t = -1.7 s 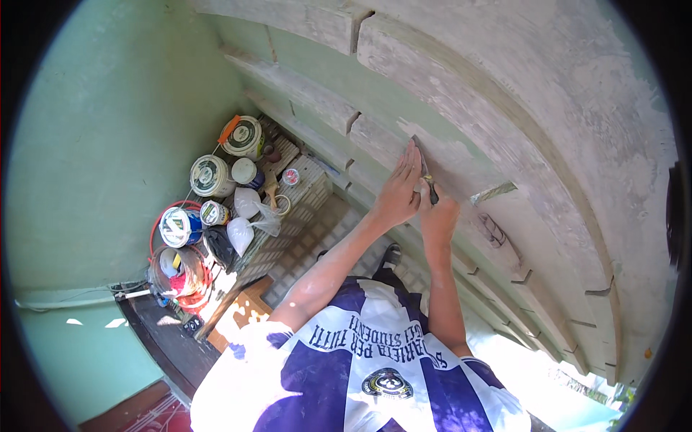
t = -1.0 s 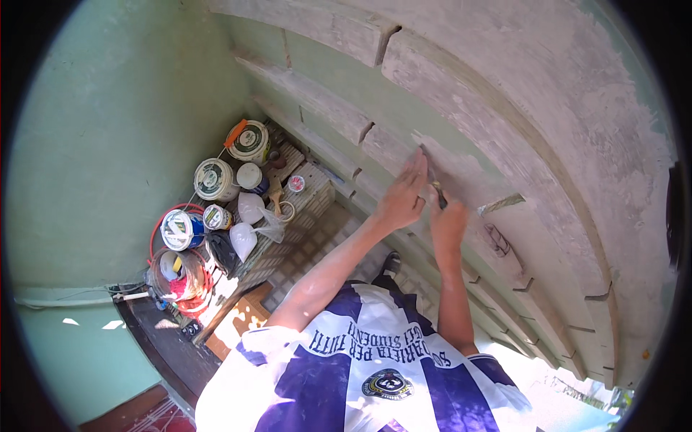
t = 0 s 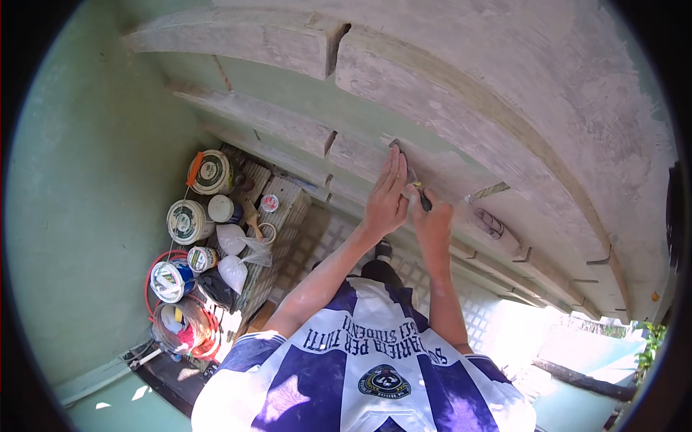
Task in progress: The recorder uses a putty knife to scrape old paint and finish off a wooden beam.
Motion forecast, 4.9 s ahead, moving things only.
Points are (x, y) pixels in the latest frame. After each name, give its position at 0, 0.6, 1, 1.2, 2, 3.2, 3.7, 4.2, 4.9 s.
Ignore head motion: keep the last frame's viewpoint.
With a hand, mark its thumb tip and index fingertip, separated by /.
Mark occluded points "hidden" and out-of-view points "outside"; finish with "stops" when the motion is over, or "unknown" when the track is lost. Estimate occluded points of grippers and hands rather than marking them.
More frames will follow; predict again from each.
putty knife with black and yellow handle: (416, 184) (415, 182) (415, 186) (405, 185) (403, 179) (406, 179) (417, 188) (406, 183) (428, 193)
left hand: (400, 195)/(401, 155) (396, 194)/(395, 155) (392, 198)/(395, 158) (388, 197)/(389, 157) (389, 192)/(386, 152) (388, 195)/(385, 152) (398, 206)/(399, 161) (395, 203)/(389, 159) (409, 209)/(406, 166)
right hand: (411, 191)/(420, 193) (408, 188)/(416, 193) (409, 194)/(416, 198) (404, 194)/(411, 198) (399, 186)/(406, 193) (400, 185)/(406, 193) (413, 194)/(420, 202) (407, 192)/(413, 199) (420, 198)/(428, 201)

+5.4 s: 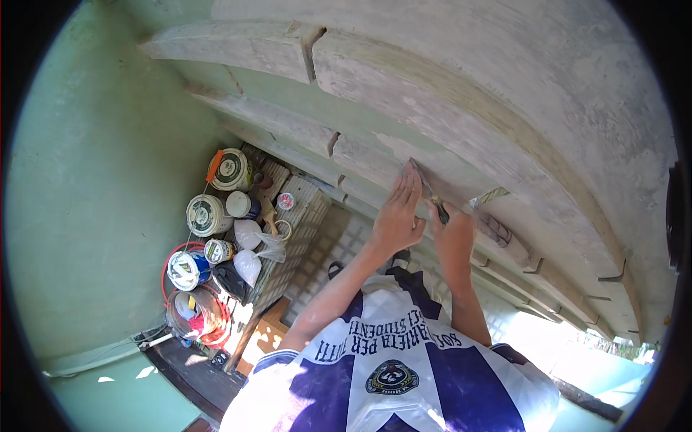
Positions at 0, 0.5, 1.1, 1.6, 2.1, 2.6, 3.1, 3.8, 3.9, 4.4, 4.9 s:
putty knife with black and yellow handle: (434, 198) (427, 197) (412, 179) (416, 182) (416, 182) (409, 178) (393, 166) (401, 175) (391, 168) (385, 166) (383, 165)
left hand: (415, 215)/(413, 169) (407, 212)/(413, 168) (400, 193)/(394, 148) (402, 195)/(396, 148) (399, 195)/(394, 148) (393, 193)/(387, 144) (385, 185)/(376, 138) (388, 190)/(380, 142) (384, 185)/(375, 138) (382, 178)/(370, 135) (382, 178)/(367, 133)
right hand: (428, 202)/(438, 207) (427, 212)/(432, 197) (413, 191)/(417, 180) (414, 191)/(420, 179) (411, 190)/(416, 180) (404, 187)/(410, 175) (393, 180)/(399, 170) (395, 183)/(399, 176) (388, 179)/(393, 173) (385, 178)/(390, 169) (385, 177)/(389, 168)

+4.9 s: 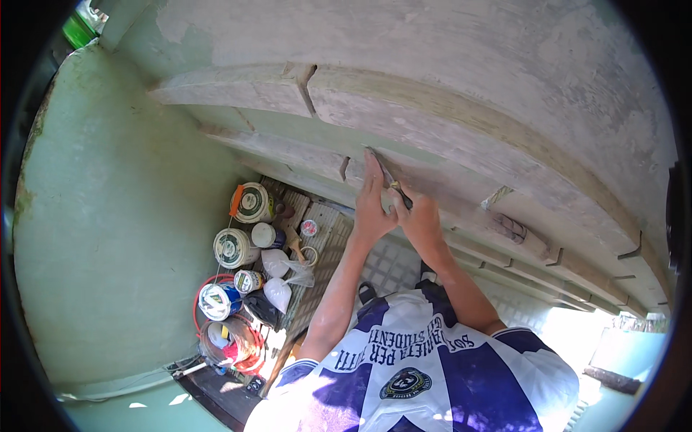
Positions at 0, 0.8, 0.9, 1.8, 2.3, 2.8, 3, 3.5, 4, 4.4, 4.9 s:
putty knife with black and yellow handle: (394, 184) (426, 199) (413, 187) (461, 214) (452, 201) (424, 183) (433, 195) (435, 193) (427, 194) (413, 186) (419, 193)
left hand: (394, 197)/(374, 156) (415, 211)/(407, 169) (410, 204)/(400, 163) (438, 223)/(441, 183) (435, 216)/(431, 172) (412, 202)/(401, 158) (416, 211)/(410, 166) (423, 211)/(413, 166) (417, 207)/(403, 161) (410, 205)/(391, 157) (415, 207)/(402, 162)
right hand: (396, 196)/(400, 186) (422, 207)/(425, 198) (414, 198)/(418, 189) (458, 222)/(462, 210) (451, 212)/(455, 198) (423, 193)/(429, 181) (430, 202)/(435, 189) (432, 201)/(438, 189) (424, 202)/(430, 191) (413, 196)/(420, 183) (420, 204)/(424, 195)

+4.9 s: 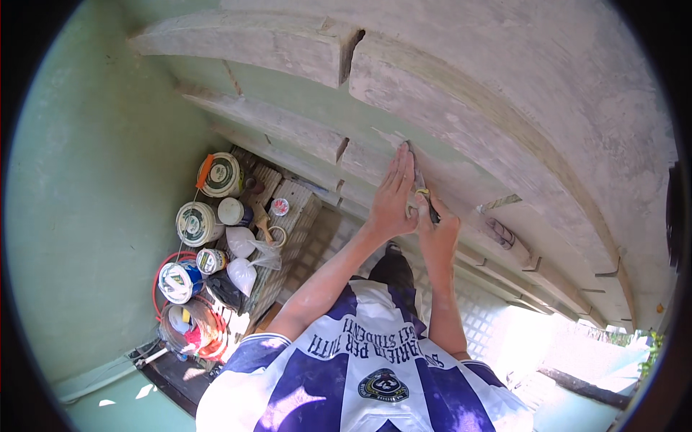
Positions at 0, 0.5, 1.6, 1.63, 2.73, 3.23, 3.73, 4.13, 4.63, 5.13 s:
left hand: (414, 203)/(411, 155) (414, 205)/(410, 157) (407, 202)/(405, 153) (407, 203)/(406, 154) (392, 193)/(405, 157) (391, 194)/(401, 155) (393, 196)/(401, 154) (386, 193)/(391, 148) (393, 193)/(388, 145) (396, 195)/(395, 146)
right hand: (423, 201)/(427, 192) (425, 201)/(429, 194) (421, 196)/(424, 190) (423, 197)/(426, 191) (419, 196)/(427, 190) (416, 193)/(422, 187) (413, 193)/(419, 187) (407, 189)/(413, 183) (408, 188)/(413, 176) (416, 187)/(422, 173)

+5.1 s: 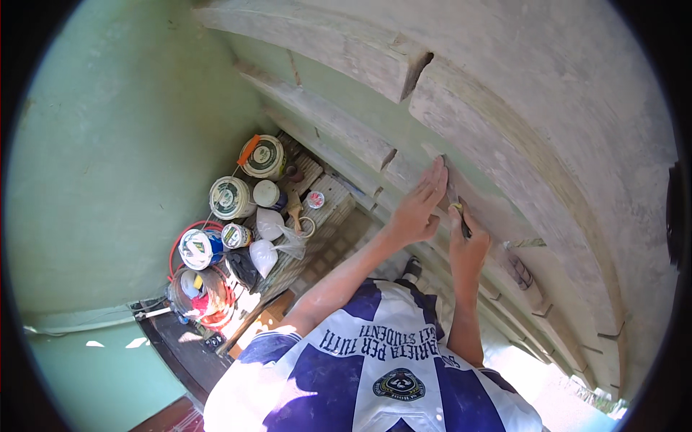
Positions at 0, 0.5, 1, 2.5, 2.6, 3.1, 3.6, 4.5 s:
putty knife with black and yellow handle: (457, 205) (451, 198) (451, 197) (448, 201) (453, 201) (443, 192) (437, 182) (452, 201)
left hand: (430, 211)/(439, 164) (423, 204)/(433, 158) (427, 202)/(437, 158) (425, 206)/(435, 163) (428, 210)/(440, 167) (427, 201)/(430, 158) (428, 196)/(424, 151) (428, 221)/(443, 179)
right hand: (451, 208)/(459, 196) (445, 205)/(453, 192) (446, 204)/(453, 193) (443, 207)/(448, 201) (447, 207)/(451, 203) (437, 197)/(441, 194) (433, 191)/(442, 182) (447, 207)/(455, 200)

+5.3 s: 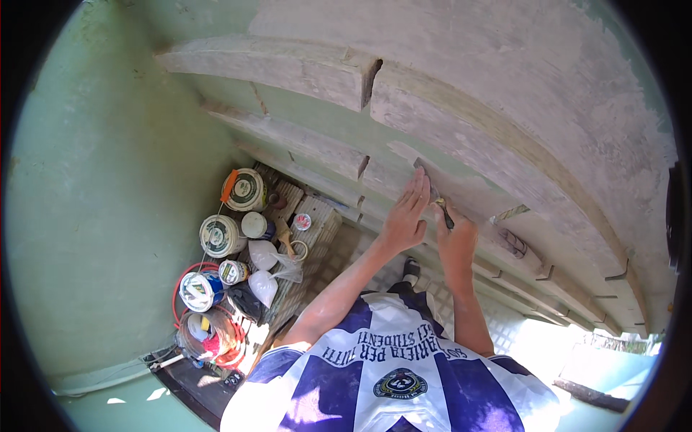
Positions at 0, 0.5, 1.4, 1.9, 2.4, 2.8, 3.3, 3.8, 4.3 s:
putty knife with black and yellow handle: (439, 200) (427, 196) (441, 279) (449, 300) (444, 325) (466, 276) (450, 190) (444, 198) (455, 214)
left hand: (415, 217)/(424, 177) (417, 211)/(419, 171) (412, 273)/(420, 263) (426, 308)/(427, 303) (437, 331)/(435, 325) (417, 333)/(404, 317) (392, 266)/(374, 250) (323, 147)/(313, 162) (311, 138)/(310, 161)
right hand: (434, 208)/(444, 198) (427, 208)/(433, 201) (453, 300)/(454, 287) (473, 305)/(469, 295) (444, 333)/(453, 335) (455, 263)/(457, 278) (436, 177)/(440, 187) (441, 187)/(445, 195) (433, 199)/(448, 213)

